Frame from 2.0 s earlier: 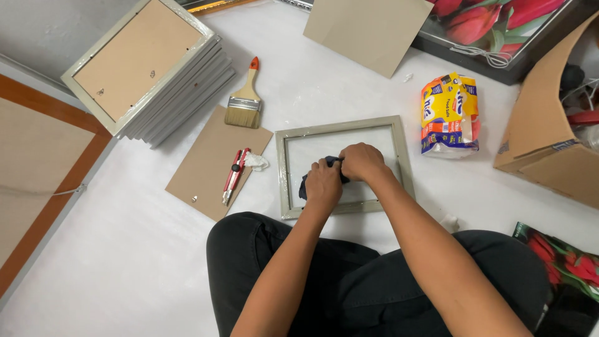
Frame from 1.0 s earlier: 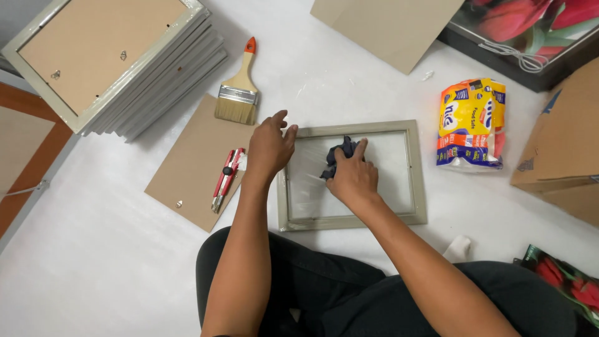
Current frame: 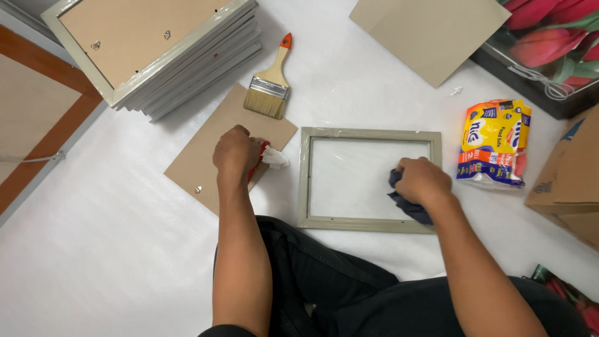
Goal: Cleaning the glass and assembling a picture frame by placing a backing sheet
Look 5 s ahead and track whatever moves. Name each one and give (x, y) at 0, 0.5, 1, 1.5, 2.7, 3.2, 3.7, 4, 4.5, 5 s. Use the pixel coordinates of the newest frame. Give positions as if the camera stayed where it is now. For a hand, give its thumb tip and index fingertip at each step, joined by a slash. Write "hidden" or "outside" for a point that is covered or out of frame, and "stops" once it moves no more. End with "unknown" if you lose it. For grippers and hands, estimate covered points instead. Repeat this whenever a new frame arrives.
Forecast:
dark blue cloth: (408, 197) (472, 225) (498, 198) stops
paintbrush with orange-tipped handle: (271, 81) (271, 81) (277, 78) (280, 74) (357, 182) (449, 172) (420, 159) (382, 175) (407, 150) (460, 140)
left hand: (252, 144)/(247, 138) (272, 153)/(254, 145) (280, 113)/(250, 88) (289, 102)/(253, 83) (335, 119)/(315, 110) (333, 122)/(316, 115) (330, 124)/(310, 112) (330, 123)/(310, 112) (331, 124)/(311, 114) (329, 125)/(312, 117)
right hand: (403, 183)/(399, 172) (470, 202)/(457, 184) (415, 182)/(412, 164) (406, 178)/(405, 161) (356, 198)/(350, 183) (446, 172)/(445, 173) (421, 158)/(416, 153) (395, 177)/(381, 169) (418, 149)/(411, 142) (458, 143)/(457, 137)

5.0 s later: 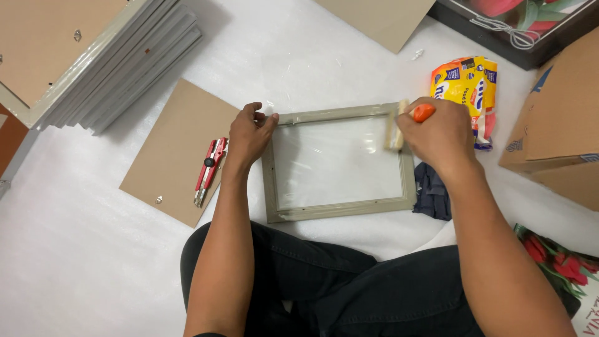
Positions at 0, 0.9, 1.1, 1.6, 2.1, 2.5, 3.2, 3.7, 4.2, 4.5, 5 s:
paintbrush with orange-tipped handle: (404, 122) (342, 164) (309, 184) (320, 150) (382, 147) (380, 163) (334, 181) (389, 165) (352, 148) (354, 142) (298, 137)
left hand: (275, 117)/(259, 109) (275, 116)/(259, 107) (266, 122)/(259, 103) (271, 138)/(276, 102) (268, 130)/(260, 98) (267, 128)/(256, 99) (267, 124)/(254, 97) (266, 121)/(252, 97) (266, 123)/(253, 98) (265, 121)/(249, 97) (270, 113)/(248, 98)
right hand: (407, 122)/(406, 115) (345, 168)/(345, 165) (327, 185)/(319, 181) (336, 150)/(328, 140) (395, 143)/(389, 134) (396, 156)/(388, 149) (354, 185)/(339, 177) (405, 157)/(395, 158) (348, 150)/(358, 152) (356, 145)/(364, 151) (315, 147)/(308, 137)

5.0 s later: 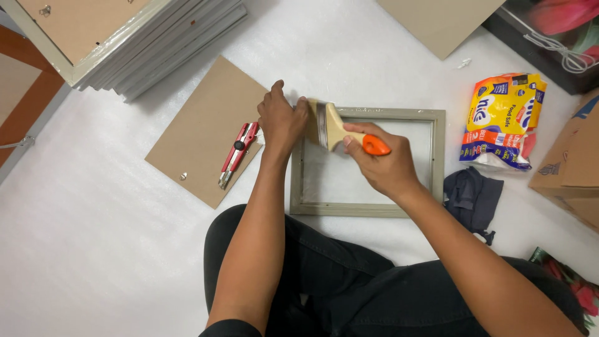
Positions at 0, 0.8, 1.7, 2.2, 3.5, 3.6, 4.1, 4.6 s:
paintbrush with orange-tipped handle: (337, 129) (333, 153) (411, 156) (393, 160) (461, 108) (466, 109) stops
black smartphone: hidden hidden hidden hidden outside outside (543, 327) (551, 324)
small THANIA tulip print: (573, 286) (573, 286) (573, 286) (573, 286) (573, 286) (573, 286) (573, 286) (591, 309)
left hand: (303, 102)/(281, 84) (306, 98)/(284, 86) (305, 103)/(285, 90) (304, 103)/(285, 91) (330, 121)/(320, 97) (363, 131)/(358, 105) outside outside
right hand: (350, 141)/(344, 131) (356, 161)/(345, 145) (433, 150)/(427, 145) (415, 153)/(409, 148) (491, 167)/(499, 135) (527, 195)/(539, 168) (548, 296)/(554, 289) (518, 309)/(558, 312)

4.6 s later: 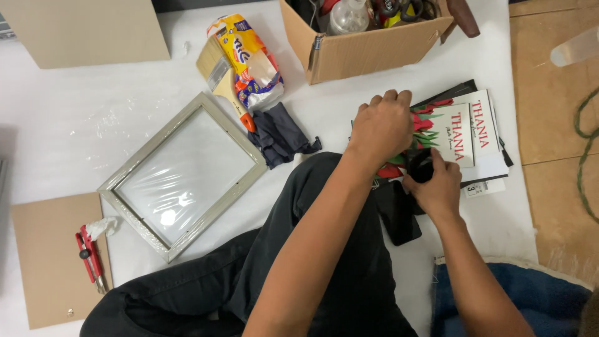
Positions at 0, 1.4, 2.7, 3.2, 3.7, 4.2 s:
city skyscraper print sheet: (449, 94) (449, 94) (425, 118) (424, 116) (429, 113) (421, 107)
black smartphone: (418, 173) (399, 237) stops
small THANIA tulip print: (423, 139) (425, 152) (424, 170) (425, 171) (433, 178) (430, 184)
large THANIA tulip print: (477, 133) (477, 133) (481, 151) stops
left hand: (405, 117)/(403, 102) (389, 128)/(385, 119) (376, 120)/(374, 124) (376, 122)/(378, 127) (386, 128)/(382, 128) (404, 126)/(404, 120)
right hand: (404, 178)/(435, 150) (406, 142)/(402, 118) (409, 150)/(405, 141) (412, 142)/(405, 130) (398, 142)/(401, 133) (389, 144)/(399, 129)

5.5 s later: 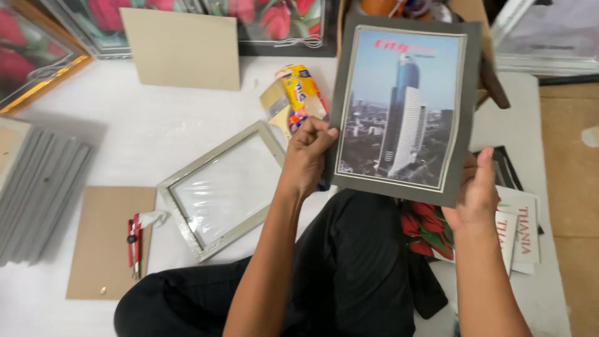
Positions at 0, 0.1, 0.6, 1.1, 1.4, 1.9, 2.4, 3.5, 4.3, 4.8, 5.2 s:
city skyscraper print sheet: (402, 110) (339, 116) (172, 139) (142, 156) (157, 159) (149, 187) (181, 173) (177, 204) (196, 170) (208, 187) (211, 195)
left hand: (332, 132)/(328, 133) (284, 147)/(283, 148) (134, 179)/(148, 169) (93, 181)/(153, 175) (88, 194)/(163, 170) (91, 207)/(149, 180) (140, 198)/(144, 199) (154, 221)/(158, 200) (160, 209)/(163, 203) (136, 187)/(146, 186) (177, 173)/(181, 176)
right hand: (493, 152)/(449, 147) (452, 132)/(403, 131) (172, 120)/(178, 124) (161, 176)/(166, 189) (171, 212)/(159, 216) (183, 165)/(208, 131) (219, 133)/(223, 128) (184, 172)/(215, 165) (220, 118)/(224, 116) (233, 136)/(231, 134) (226, 148)/(223, 148)

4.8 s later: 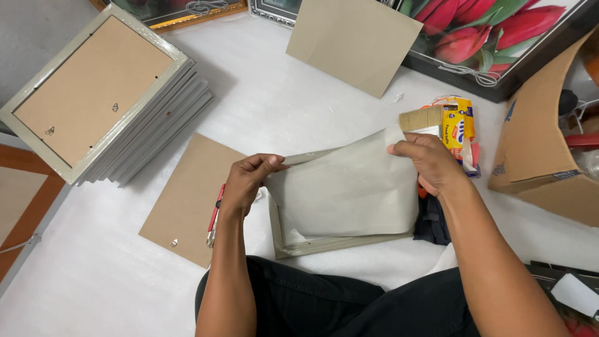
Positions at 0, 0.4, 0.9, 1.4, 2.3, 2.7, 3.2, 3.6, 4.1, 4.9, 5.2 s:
city skyscraper print sheet: (344, 190) (350, 203) (354, 220) (357, 220) (369, 182) (374, 158) (350, 162) (344, 188) (350, 184) (349, 175) (346, 179)
left hand: (278, 158)/(280, 159) (344, 170)/(330, 169) (359, 161)/(358, 157) (353, 154)/(356, 158) (332, 164)/(329, 165) (301, 144)/(293, 158) (330, 153)/(324, 153) (343, 169)/(337, 159) (313, 155)/(302, 165) (311, 161)/(304, 170) (323, 174)/(321, 173)
right hand: (393, 150)/(389, 145) (380, 159)/(375, 157) (351, 174)/(366, 187) (361, 174)/(368, 184) (414, 129)/(415, 126) (442, 116)/(442, 114) (352, 164)/(374, 109) (367, 154)/(369, 153) (400, 136)/(401, 142) (383, 161)/(384, 156) (364, 166)/(364, 148)

